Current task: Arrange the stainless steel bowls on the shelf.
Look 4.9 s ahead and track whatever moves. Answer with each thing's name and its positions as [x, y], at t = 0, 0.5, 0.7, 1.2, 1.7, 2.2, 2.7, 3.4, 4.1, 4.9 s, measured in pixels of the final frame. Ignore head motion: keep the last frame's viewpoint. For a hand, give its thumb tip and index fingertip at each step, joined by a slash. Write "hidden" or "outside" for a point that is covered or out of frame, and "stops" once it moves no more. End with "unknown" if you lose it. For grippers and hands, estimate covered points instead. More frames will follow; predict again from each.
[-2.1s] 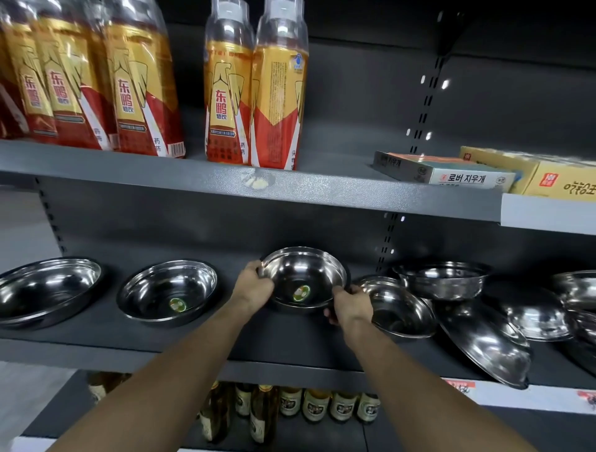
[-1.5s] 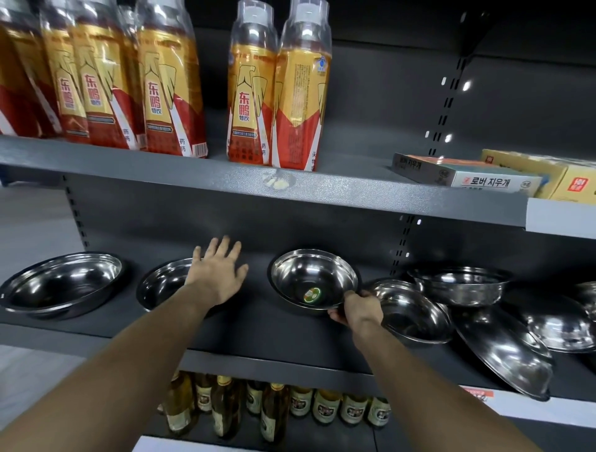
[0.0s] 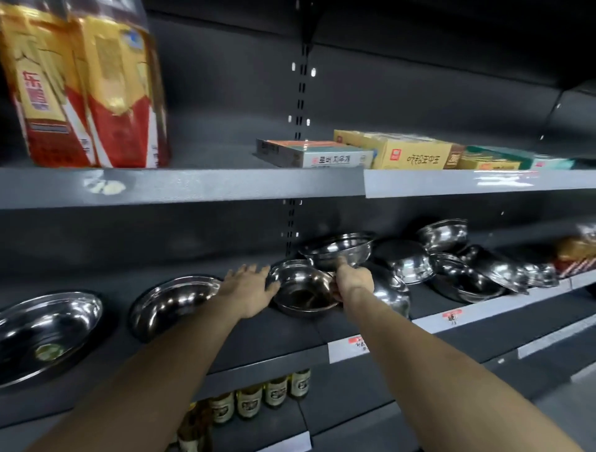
stainless steel bowl: [337, 251] [346, 249] [347, 248] [342, 246] [268, 273] [201, 287] [179, 305] [192, 314] stops
stainless steel bowl: [303, 287] [303, 287] [303, 287] [303, 287] [303, 287] [303, 287] [303, 287] [303, 287] [304, 285] [286, 284]
left hand: [278, 282]/[267, 265] [301, 276]/[286, 269] [298, 277]/[283, 269] [278, 277]/[260, 272] [194, 290]/[175, 287] [138, 305]/[116, 307] [132, 310]/[110, 302] [219, 292]/[203, 282] [280, 296]/[266, 285] [266, 295]/[250, 280]
right hand: [336, 258]/[334, 277] [360, 239]/[357, 255] [363, 241]/[357, 250] [365, 250]/[356, 265] [304, 269]/[305, 272] [241, 268]/[249, 262] [217, 282]/[222, 284] [275, 286]/[280, 284] [325, 296]/[337, 285] [315, 297]/[331, 275]

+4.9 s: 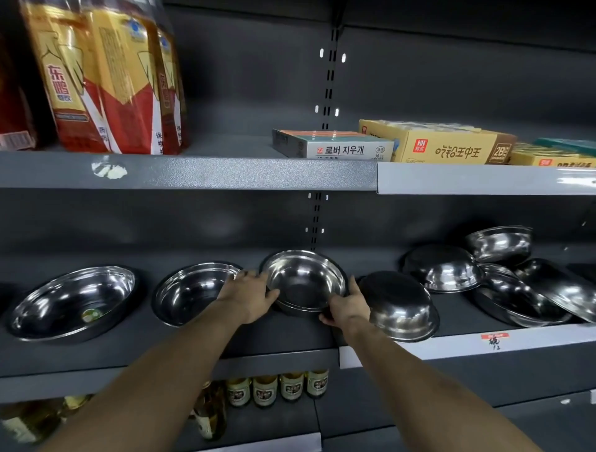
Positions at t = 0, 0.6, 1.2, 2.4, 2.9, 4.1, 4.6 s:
stainless steel bowl: [304, 281] [286, 265] [215, 277] [198, 294] stops
stainless steel bowl: [397, 305] [397, 305] [397, 305] [397, 305] [384, 305] [373, 271] [362, 270]
left hand: [276, 289]/[265, 273] [221, 270]/[206, 256] [166, 279]/[151, 270] [237, 290]/[231, 280] [326, 297]/[314, 281] [358, 258]/[342, 258] [336, 270]/[336, 271]
right hand: [330, 297]/[351, 277] [311, 276]/[313, 273] [246, 282]/[247, 276] [294, 297]/[306, 292] [378, 286]/[380, 289] [400, 271]/[399, 272] [415, 264]/[394, 275]

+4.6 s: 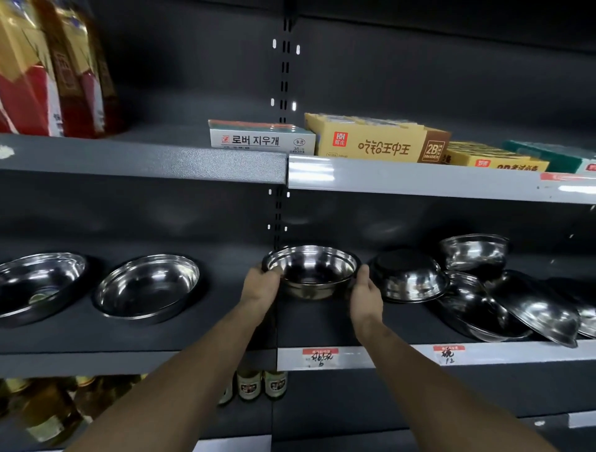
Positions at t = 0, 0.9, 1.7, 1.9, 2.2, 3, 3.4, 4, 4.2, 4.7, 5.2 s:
stainless steel bowl: [311, 270] [272, 285] [266, 291] stops
stainless steel bowl: [408, 276] [408, 276] [408, 276] [408, 276] [408, 276] [403, 275] [402, 274] [382, 245] [369, 266] [372, 298] [364, 276]
left hand: [282, 269]/[283, 270] [217, 285]/[205, 269] [239, 280]/[232, 267] [270, 284]/[262, 271] [304, 285]/[298, 274] [388, 270]/[369, 273] [393, 266]/[378, 272] [338, 241]/[362, 257] [314, 243]/[341, 257] [340, 288]/[334, 277] [285, 279]/[274, 265]
right hand: [363, 267]/[344, 277] [309, 293]/[299, 306] [321, 294]/[313, 311] [340, 301]/[334, 315] [376, 299]/[375, 305] [416, 266]/[424, 273] [412, 265]/[429, 271] [397, 285]/[433, 249] [415, 296]/[423, 262] [422, 309]/[412, 316] [405, 284]/[398, 296]

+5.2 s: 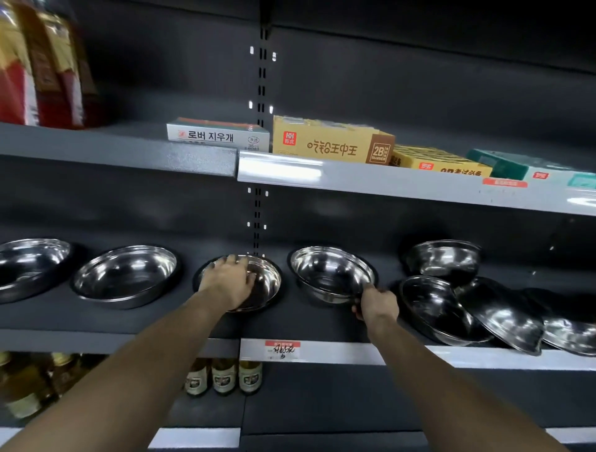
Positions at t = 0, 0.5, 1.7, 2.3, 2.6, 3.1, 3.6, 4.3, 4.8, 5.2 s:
stainless steel bowl: [332, 274] [264, 264] [235, 284] stops
stainless steel bowl: [501, 314] [501, 314] [501, 314] [501, 314] [501, 314] [495, 311] [504, 312] [520, 302] [426, 277] [380, 285]
left hand: [252, 272]/[244, 259] [190, 278]/[182, 263] [255, 281]/[256, 262] [353, 294]/[348, 274] [419, 299]/[409, 283] [472, 304]/[454, 287] [514, 305]/[476, 284] [515, 295]/[481, 273] [383, 246]/[396, 259] [347, 269]/[349, 274]
right hand: [368, 283]/[360, 294] [296, 269]/[291, 278] [315, 300]/[311, 306] [431, 300]/[427, 306] [510, 305]/[507, 310] [545, 317]/[547, 330] [541, 308]/[543, 335] [565, 307]/[560, 320] [489, 297]/[477, 284] [437, 294]/[425, 307]

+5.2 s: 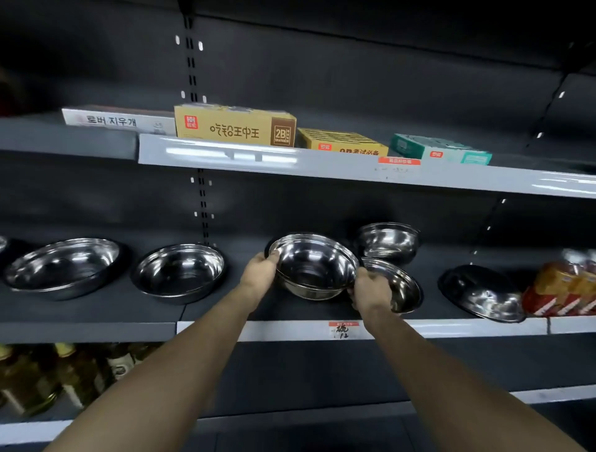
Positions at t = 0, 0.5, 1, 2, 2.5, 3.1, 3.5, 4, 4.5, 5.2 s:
stainless steel bowl: [313, 266] [274, 255] [197, 249] [179, 271] stops
stainless steel bowl: [387, 242] [387, 242] [387, 242] [387, 242] [387, 242] [389, 241] [387, 242] [396, 244] [389, 257] [381, 283]
stainless steel bowl: [393, 287] [393, 287] [393, 287] [393, 287] [393, 287] [393, 287] [393, 287] [393, 287] [393, 287] [382, 307]
left hand: [277, 251]/[282, 256] [197, 275]/[188, 256] [123, 276]/[110, 256] [205, 270]/[197, 256] [317, 273]/[304, 264] [350, 259]/[335, 251] [341, 255]/[325, 246] [345, 251]/[330, 247] [340, 264]/[330, 254] [332, 274]/[322, 267]
right hand: [360, 270]/[348, 283] [312, 261]/[300, 273] [233, 255]/[222, 266] [276, 270]/[268, 281] [395, 264]/[391, 273] [429, 229]/[415, 252] [420, 230]/[413, 243] [436, 241]/[429, 247] [424, 267]/[418, 267] [418, 290]/[415, 305]

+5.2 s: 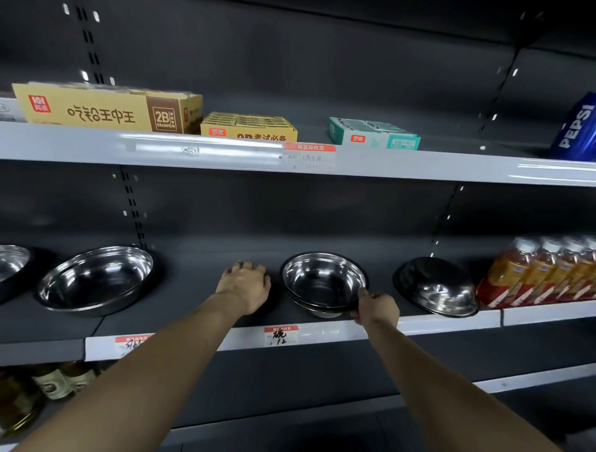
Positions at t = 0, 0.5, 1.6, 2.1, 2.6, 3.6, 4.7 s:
stainless steel bowl: [324, 281] [313, 276] [313, 276] [313, 276] [313, 276] [313, 276] hidden
stainless steel bowl: [437, 286] [437, 286] [427, 288] [423, 281] [417, 280] [377, 253] [310, 276]
left hand: [265, 276]/[260, 267] [249, 272]/[242, 265] [417, 282]/[405, 278] [418, 277]/[414, 273] [389, 236]/[387, 253] [290, 247]/[281, 237] [246, 272]/[233, 272]
right hand: [362, 288]/[357, 304] [344, 286]/[354, 289] [456, 276]/[462, 288] [449, 276]/[468, 276] [479, 295]/[460, 293] [420, 270]/[407, 271] [342, 283]/[347, 281]

